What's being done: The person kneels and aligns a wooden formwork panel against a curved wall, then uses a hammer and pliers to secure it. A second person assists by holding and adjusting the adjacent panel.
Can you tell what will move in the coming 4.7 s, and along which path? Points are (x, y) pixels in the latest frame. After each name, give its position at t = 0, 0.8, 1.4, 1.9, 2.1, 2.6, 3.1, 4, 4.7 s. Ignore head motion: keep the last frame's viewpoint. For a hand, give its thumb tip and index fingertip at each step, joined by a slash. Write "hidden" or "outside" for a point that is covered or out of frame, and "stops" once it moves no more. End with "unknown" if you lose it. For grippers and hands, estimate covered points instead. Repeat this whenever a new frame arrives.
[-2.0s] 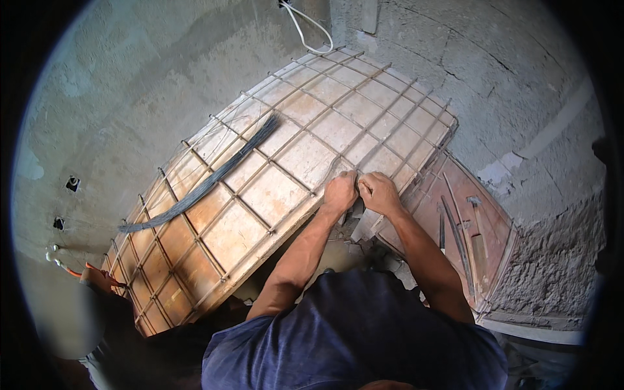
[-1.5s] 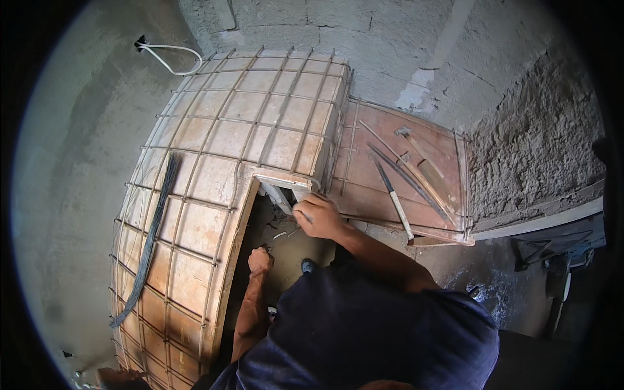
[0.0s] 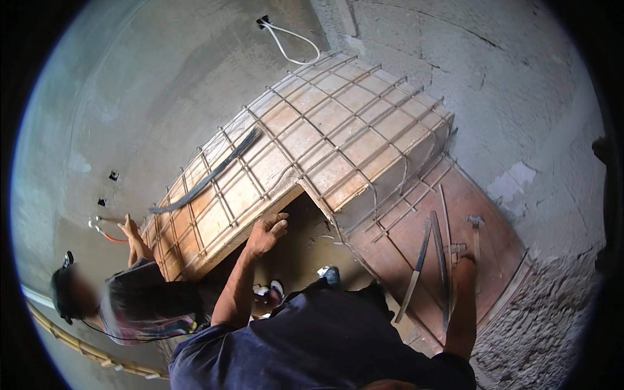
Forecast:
small sledgehammer with wooden handle: (459, 270) (482, 257) (324, 215) (308, 210) (293, 225) (320, 207) (322, 207) (339, 241) (348, 238)
short steel rebar rod: (371, 125) (361, 139) (375, 138) (376, 140) (376, 137) (376, 139) (377, 134) (367, 129) (367, 129)
left hand: (284, 221)/(286, 217) (345, 154)/(343, 151) (358, 154)/(353, 150) (358, 154)/(357, 150) (357, 160)/(354, 155) (359, 158)/(358, 154) (357, 159)/(355, 155) (364, 188)/(360, 183) (367, 181)/(362, 181)
right hand: (455, 264)/(459, 266) (486, 260)/(494, 266) (326, 227)/(338, 210) (305, 219)/(314, 205) (292, 237)/(293, 220) (316, 213)/(325, 196) (316, 212)/(323, 195) (327, 244)/(334, 229) (335, 241)/(345, 224)

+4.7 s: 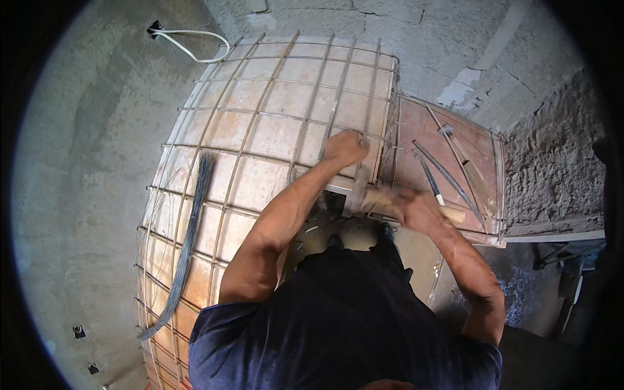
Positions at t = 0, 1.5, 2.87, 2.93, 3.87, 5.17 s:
small sledgehammer with wooden handle: (390, 203) (380, 208) (433, 197) (434, 198) (439, 197) hidden
short flat wooden board: (476, 181) (476, 181) (476, 181) (476, 181) (469, 177) (418, 189)
short steel rebar rod: (371, 103) (371, 99) (369, 90) (371, 90) (367, 98) (367, 98)
left hand: (369, 142)/(355, 146) (366, 134)/(359, 143) (361, 144)/(353, 145) (359, 145)/(351, 143) (321, 200)/(325, 204) (376, 192)/(378, 202)
right hand: (388, 212)/(384, 192) (380, 214)/(370, 194) (438, 203)/(441, 198) (440, 203)/(444, 199) (470, 192)/(476, 179) (432, 199)/(413, 178)

